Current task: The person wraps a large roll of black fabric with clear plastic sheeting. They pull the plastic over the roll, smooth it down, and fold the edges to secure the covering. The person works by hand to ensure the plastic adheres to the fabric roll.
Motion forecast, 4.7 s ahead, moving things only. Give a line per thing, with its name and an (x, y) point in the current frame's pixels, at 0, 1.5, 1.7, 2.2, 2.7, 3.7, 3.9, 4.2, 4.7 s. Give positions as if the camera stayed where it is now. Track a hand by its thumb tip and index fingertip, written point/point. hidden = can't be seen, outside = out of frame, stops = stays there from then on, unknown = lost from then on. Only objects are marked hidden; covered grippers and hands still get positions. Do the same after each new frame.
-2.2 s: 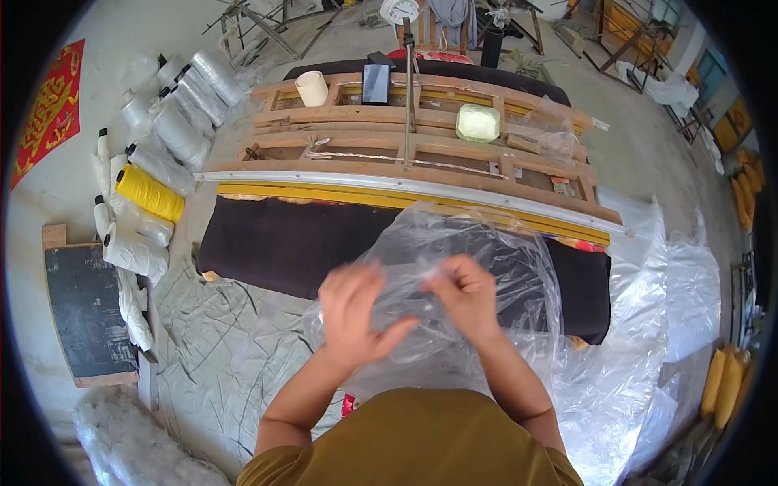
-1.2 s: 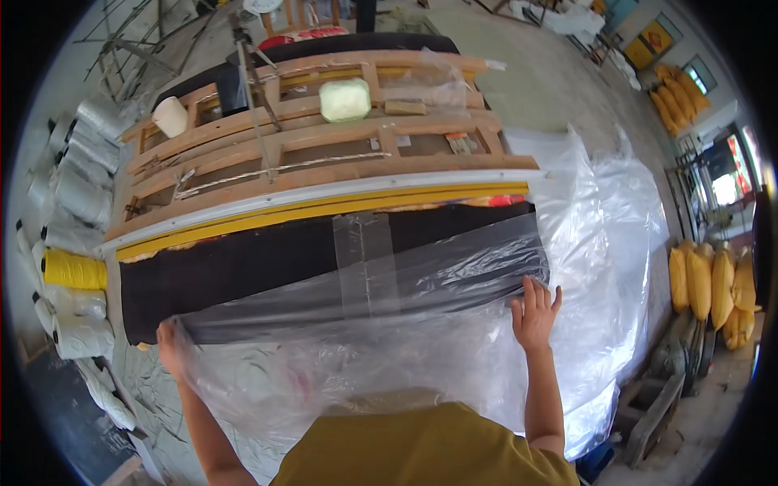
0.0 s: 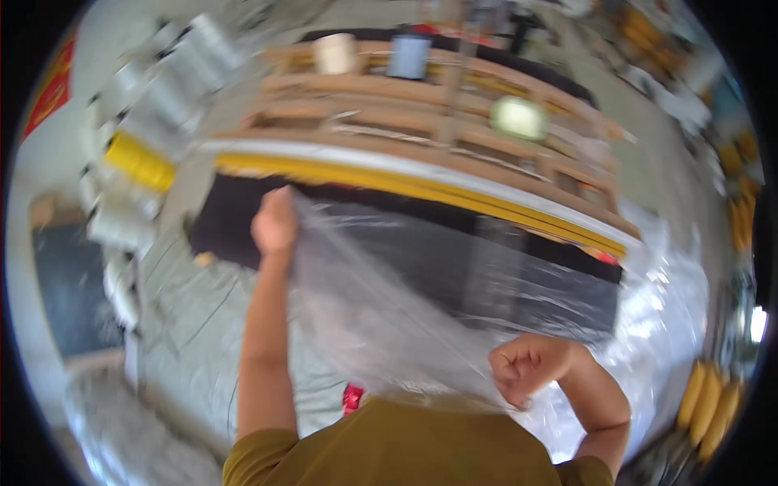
clear plastic sheet: (407, 310) (472, 317) (473, 318) (461, 326) (429, 281) (460, 286) (477, 306) (449, 321) (459, 320)
left hand: (281, 195)/(283, 195) (234, 203)/(231, 216) (233, 203)/(229, 211) (178, 234)/(173, 232) (252, 186)/(249, 185) (249, 183)/(243, 182) (330, 214)/(317, 205) (328, 233)/(322, 221) (254, 217)/(251, 218)
right hand: (507, 395)/(502, 386) (601, 349)/(617, 338) (592, 324)/(605, 303) (578, 302)/(584, 290) (619, 258)/(615, 259) (605, 264)/(626, 250) (594, 271)/(607, 253) (528, 283)/(543, 264) (503, 280)/(508, 268)

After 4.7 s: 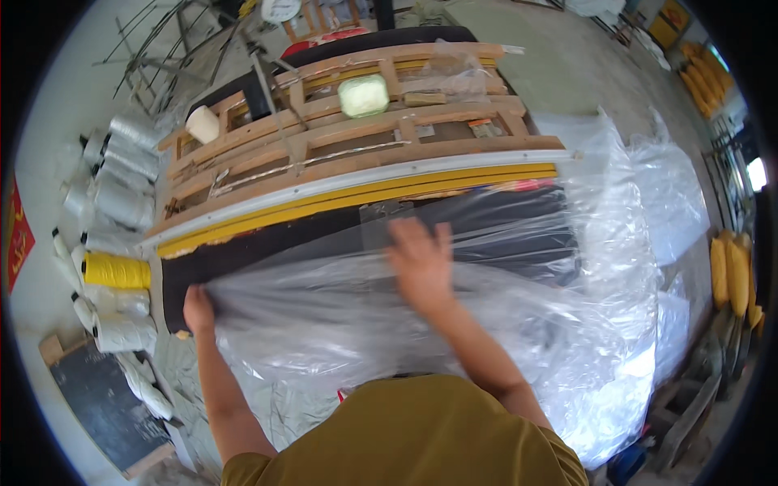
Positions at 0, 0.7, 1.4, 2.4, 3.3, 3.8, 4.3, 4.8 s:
clear plastic sheet: (395, 310) (407, 285) (408, 298) (403, 312) (351, 293) (373, 284) (400, 301) (430, 317)
left hand: (202, 288)/(202, 290) (191, 309)/(191, 311) (184, 321)/(182, 322) (171, 344)/(172, 346) (194, 275)/(193, 275) (202, 246)/(198, 246) (266, 294)/(261, 299) (385, 286)/(383, 282)
right hand: (412, 259)/(411, 246) (576, 189)/(597, 174) (576, 218)/(579, 208) (501, 276)/(510, 245) (560, 173)/(560, 179) (574, 188)/(582, 170) (517, 198)/(522, 180) (459, 271)/(467, 257)

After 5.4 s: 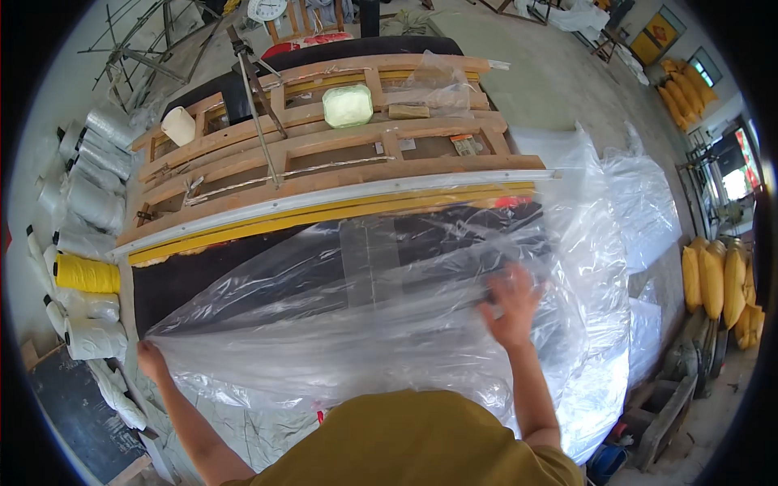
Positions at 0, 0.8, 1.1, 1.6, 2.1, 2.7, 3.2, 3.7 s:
clear plastic sheet: (377, 322) (389, 318) (396, 329) (407, 350) (280, 334) (281, 299) (333, 287) (361, 325)
left hand: (147, 339)/(147, 342) (138, 321)/(136, 323) (134, 362)/(132, 363) (128, 397)/(126, 398) (128, 323)/(135, 323) (136, 263)/(131, 267) (122, 289)/(122, 288) (199, 335)/(195, 344)
right hand: (495, 295)/(509, 274) (549, 260)/(564, 248) (542, 247)/(547, 224) (516, 246)/(524, 239) (552, 200)/(555, 198) (567, 198)/(571, 195) (545, 201)/(561, 192) (455, 257)/(449, 259)

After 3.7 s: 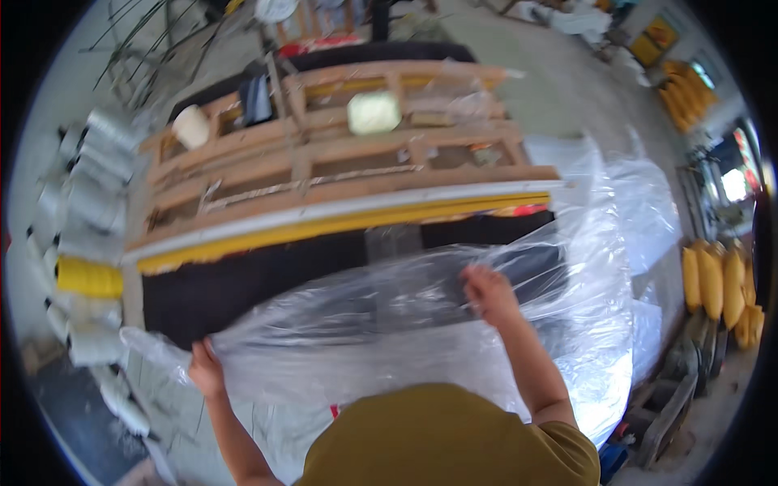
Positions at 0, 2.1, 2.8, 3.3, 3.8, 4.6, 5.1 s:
clear plastic sheet: (383, 334) (454, 331) (407, 341) (394, 342) (332, 341) (368, 315) (389, 341)
left hand: (213, 348)/(209, 357) (173, 317)/(171, 323) (156, 354)/(156, 354) (153, 389)/(153, 390) (162, 350)/(153, 346) (174, 268)/(168, 269) (214, 335)/(213, 337)
right hand: (475, 265)/(468, 267) (731, 229)/(735, 230) (503, 280)/(516, 250) (465, 260)/(469, 231) (525, 200)/(526, 195) (550, 205)/(553, 189) (483, 245)/(488, 227)

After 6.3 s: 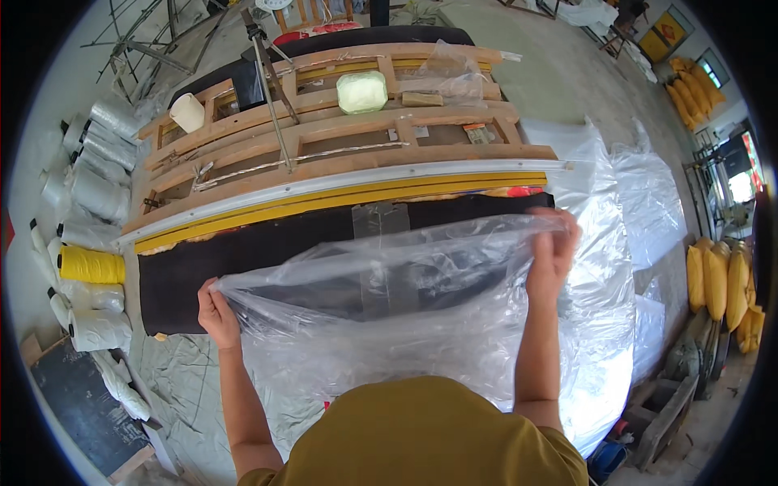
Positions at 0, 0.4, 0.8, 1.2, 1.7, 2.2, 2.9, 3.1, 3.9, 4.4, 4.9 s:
clear plastic sheet: (389, 316) (392, 314) (408, 306) (399, 309) (394, 305) (363, 315) (377, 297) (379, 285) (375, 309) (390, 332) (410, 334)
left hand: (214, 289)/(215, 282) (238, 281)/(240, 281) (238, 279)/(239, 279) (239, 280)/(240, 281) (237, 282)/(238, 278) (217, 297)/(220, 287) (247, 242)/(249, 238) (253, 211)/(240, 212) (214, 289)/(209, 283) (446, 259)/(447, 244) (407, 262)/(412, 264)
right hand: (535, 232)/(533, 232) (527, 270)/(536, 268) (589, 214)/(593, 208) (498, 296)/(505, 276) (518, 210)/(516, 211) (508, 201)/(504, 200) (506, 190)/(510, 190) (505, 168)/(516, 174) (497, 245)/(491, 235) (468, 276)/(474, 272) (475, 287)/(467, 264)

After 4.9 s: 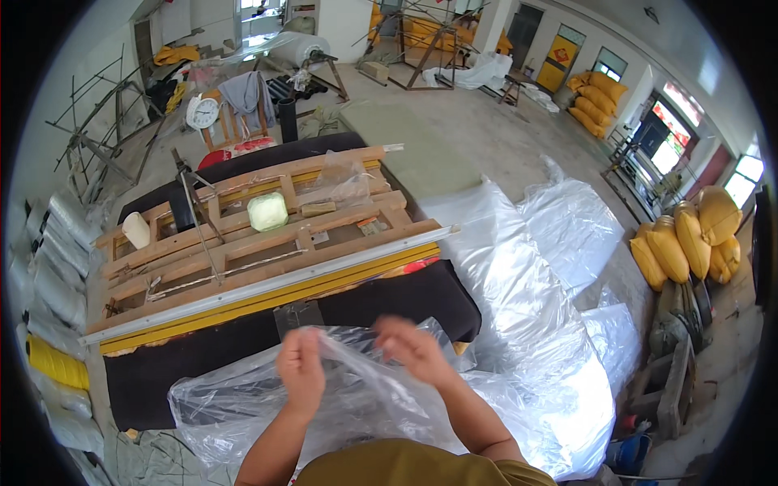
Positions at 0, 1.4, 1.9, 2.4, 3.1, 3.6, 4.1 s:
clear plastic sheet: (334, 395) (282, 407) (314, 400) (317, 393) (318, 387) (318, 384) (328, 406)
left hand: (317, 338)/(322, 339) (160, 364)/(167, 376) (160, 362)/(165, 371) (162, 362)/(167, 375) (141, 387)/(143, 395) (134, 391)/(139, 403) (130, 436)/(132, 438)
right hand: (380, 349)/(371, 333) (325, 299)/(321, 295) (223, 386)/(227, 385) (357, 329)/(355, 326) (413, 355)/(417, 330) (406, 342)/(403, 316) (411, 341)/(421, 314)

